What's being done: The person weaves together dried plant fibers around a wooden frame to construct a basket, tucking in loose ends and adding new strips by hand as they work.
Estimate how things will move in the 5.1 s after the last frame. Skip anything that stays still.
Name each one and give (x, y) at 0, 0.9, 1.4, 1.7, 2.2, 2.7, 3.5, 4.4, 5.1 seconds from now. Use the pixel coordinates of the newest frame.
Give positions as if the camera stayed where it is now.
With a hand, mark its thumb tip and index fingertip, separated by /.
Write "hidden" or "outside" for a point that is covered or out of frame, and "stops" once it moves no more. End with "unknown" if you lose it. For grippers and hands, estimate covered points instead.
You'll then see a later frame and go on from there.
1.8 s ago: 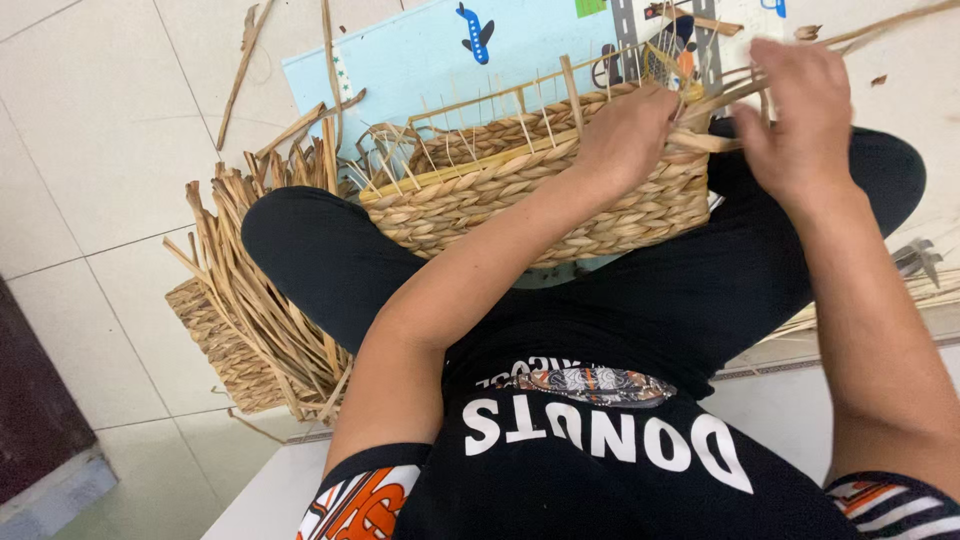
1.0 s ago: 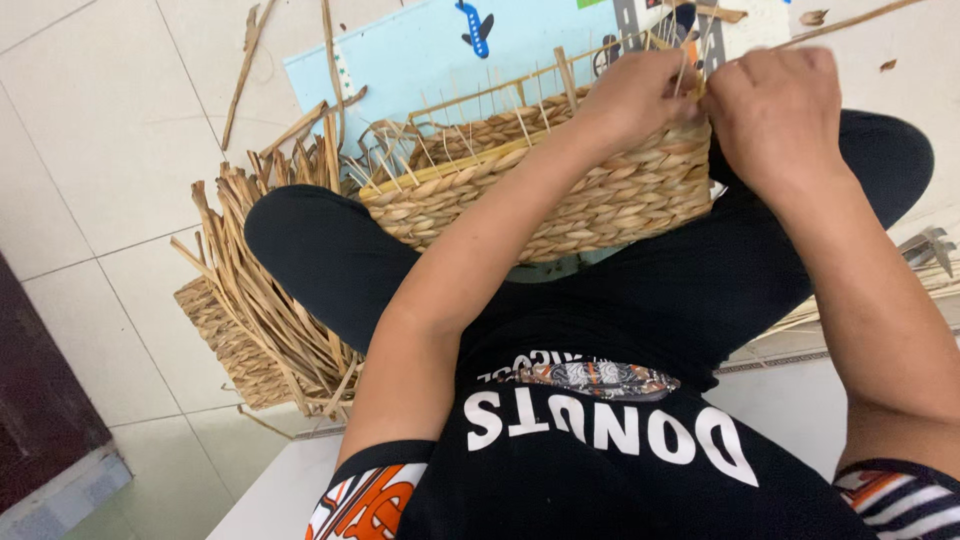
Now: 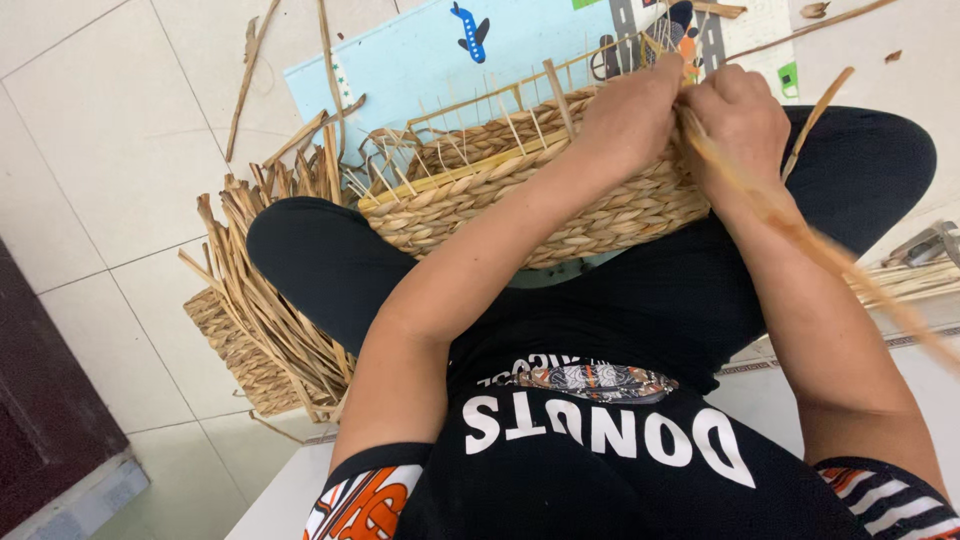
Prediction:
woven rectangular basket: (533, 172) (536, 166) (539, 166) (543, 169) (540, 163) (543, 170) (539, 157) (615, 141) (595, 200)
left hand: (661, 102)/(660, 88) (687, 89)/(682, 65) (663, 92)/(674, 76) (665, 99)/(676, 82) (666, 91)/(677, 71) (667, 97)/(680, 72) (718, 43)/(717, 44) (533, 183)/(525, 180) (457, 227)/(461, 210)
right hand: (685, 104)/(685, 102) (703, 93)/(700, 83) (718, 69)/(719, 58) (761, 53)/(755, 53) (736, 71)/(739, 42) (809, 36)/(811, 45) (759, 101)/(768, 97) outside (663, 85)/(676, 75)

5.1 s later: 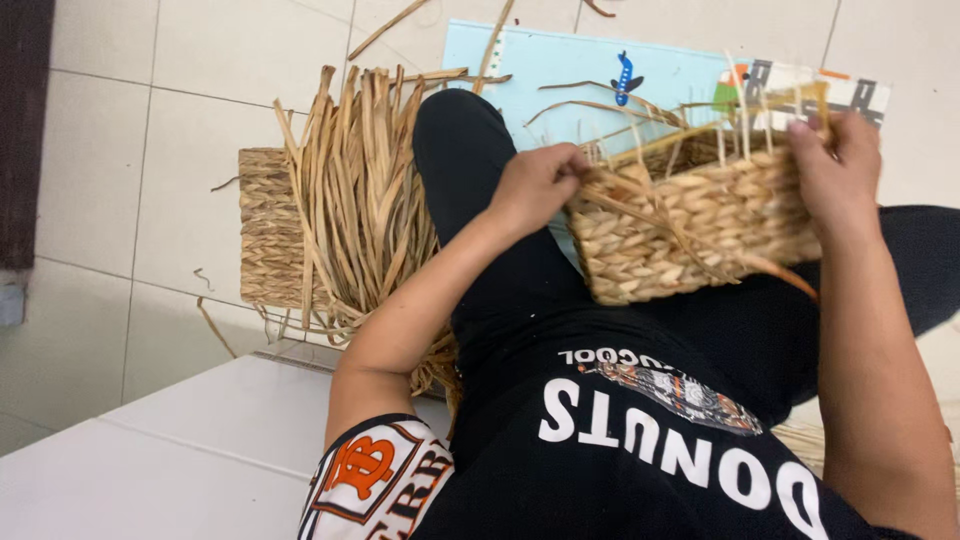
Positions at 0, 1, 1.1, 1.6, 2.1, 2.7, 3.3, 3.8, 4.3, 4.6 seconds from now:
woven rectangular basket: (702, 202) (665, 171) (666, 167) (672, 173) (653, 169) (648, 168) (628, 167) (619, 172) stops
left hand: (572, 172)/(583, 158) (582, 169)/(577, 164) (591, 181)/(589, 171) (579, 190)/(578, 178) (580, 181)/(578, 175) (541, 165)/(534, 151) (402, 216)/(396, 216) (408, 217)/(407, 217) (404, 208)/(400, 210) (383, 190)/(388, 194)
right hand: (802, 128)/(810, 128) (592, 230)/(587, 209) (613, 203)/(613, 176) (608, 187)/(602, 170) (632, 170)/(626, 159) (617, 191)/(639, 196) (607, 202)/(620, 187) (590, 210)/(599, 197) (589, 228)/(595, 215) (583, 236)/(589, 222)

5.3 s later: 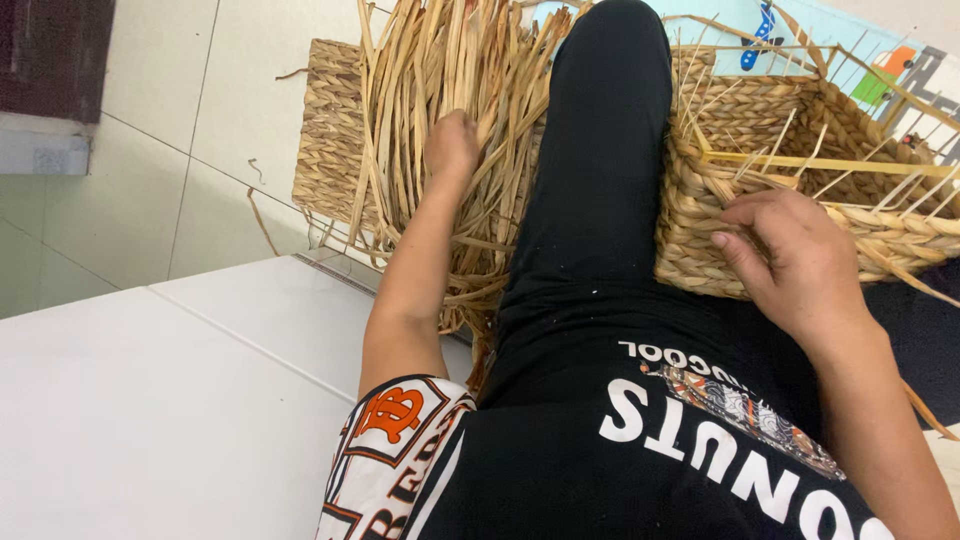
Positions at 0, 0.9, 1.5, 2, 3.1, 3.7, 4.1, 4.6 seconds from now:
woven rectangular basket: (802, 180) (803, 184) (803, 184) (803, 184) (823, 191) (825, 187) (824, 188) (823, 197)
long pale dried fiber strip: hidden (429, 107) (805, 164) hidden (908, 296) (907, 288) (910, 293) (934, 327)
left hand: (472, 125)/(471, 136) (438, 115)/(439, 113) (634, 177)/(642, 149) (629, 158)/(630, 144) (727, 168)/(721, 169) (716, 160)/(732, 166) (723, 179)/(719, 176) (734, 186)/(716, 181)
right hand: (717, 235)/(730, 217) (836, 214)/(855, 212) (951, 162)/outside (919, 185)/(929, 162) (731, 187)/(743, 185) (717, 193)/(732, 194) (744, 217)/(769, 215) (808, 164)/(808, 172)

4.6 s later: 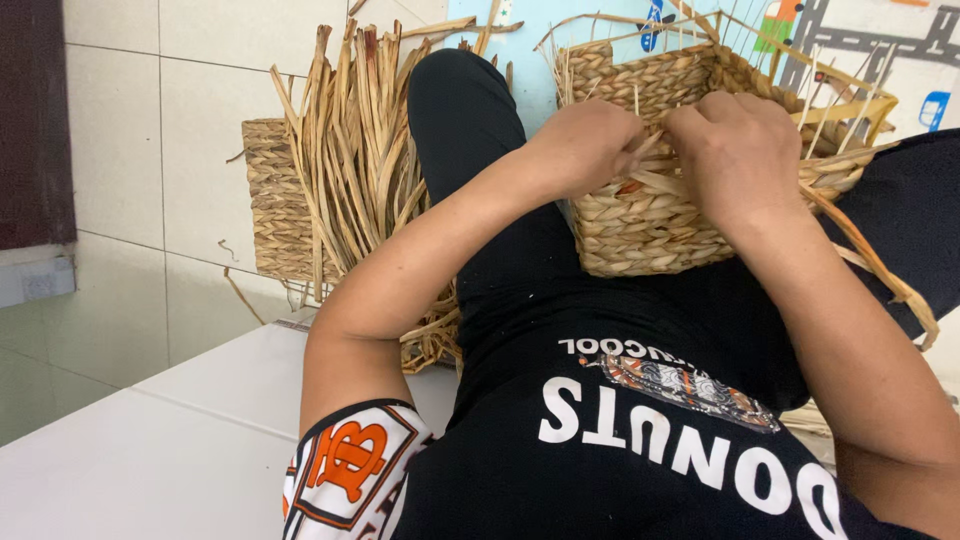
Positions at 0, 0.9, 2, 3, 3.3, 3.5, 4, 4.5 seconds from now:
long pale dried fiber strip: (847, 255) (787, 218) (782, 221) (828, 203) (819, 194) (818, 204) (802, 236) (767, 277)
left hand: (635, 163)/(617, 161) (633, 151)/(632, 146) (643, 152)/(647, 146) (662, 157)/(652, 150) (658, 162)/(659, 149) (660, 164)/(673, 147) (664, 164)/(659, 147) (656, 158)/(656, 146)
right hand: (686, 128)/(688, 135) (662, 184)/(650, 193) (649, 229)/(672, 198) (666, 225)/(674, 230) (682, 175)/(698, 148) (684, 164)/(707, 140) (689, 169)/(695, 161) (666, 185)/(681, 172)

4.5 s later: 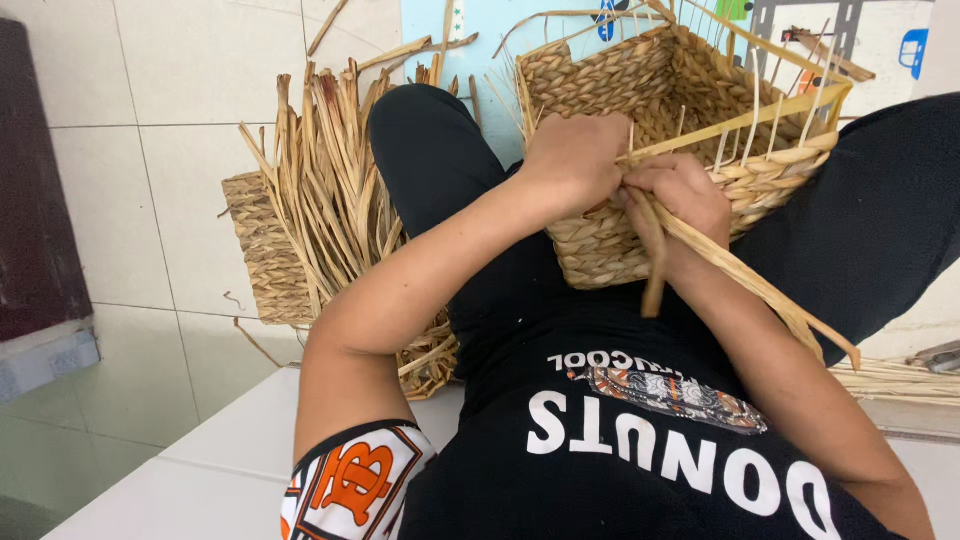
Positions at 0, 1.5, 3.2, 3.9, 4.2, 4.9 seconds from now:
woven rectangular basket: (672, 150) (685, 155) (695, 137) (681, 150) (682, 150) (668, 150)
long pale dried fiber strip: (735, 270) (746, 299) (486, 88) (608, 99) (683, 105) (733, 94)
left hand: (612, 164)/(611, 152) (619, 177)/(623, 184) (439, 8)/(433, 15) (612, 146)/(552, 164) (628, 158)/(630, 151) (693, 108)/(635, 153)
right hand: (621, 193)/(631, 179) (624, 196)/(629, 191) (659, 240)/(677, 201) (656, 202)/(654, 184) (652, 197)/(660, 188) (664, 178)/(678, 144)

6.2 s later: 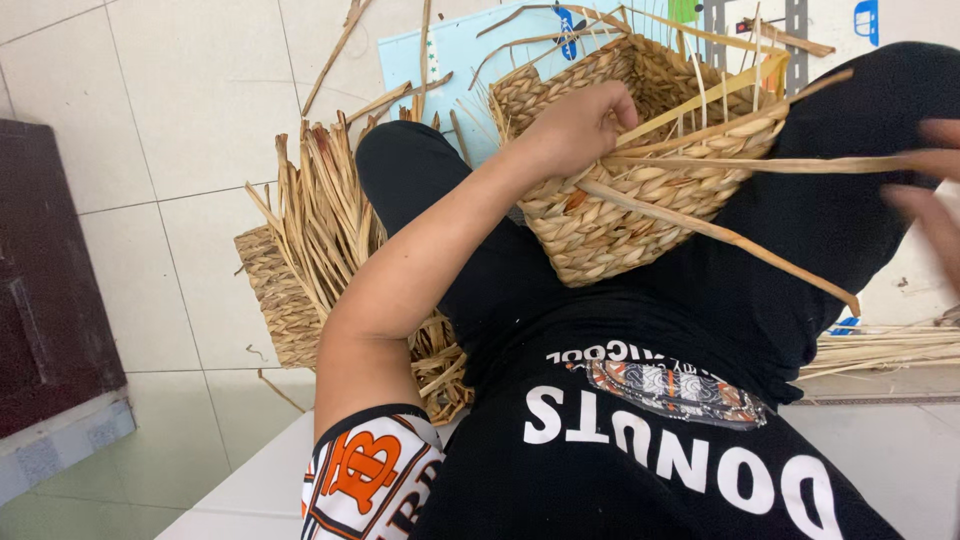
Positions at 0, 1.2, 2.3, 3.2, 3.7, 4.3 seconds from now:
long pale dried fiber strip: hidden (847, 171) (861, 205) (530, 306) (632, 339) (619, 341)
left hand: (614, 135)/(630, 123) (613, 158)/(620, 150) (600, 179)/(593, 170) (577, 170)/(574, 159) (561, 186)/(576, 167) (609, 177)/(584, 164)

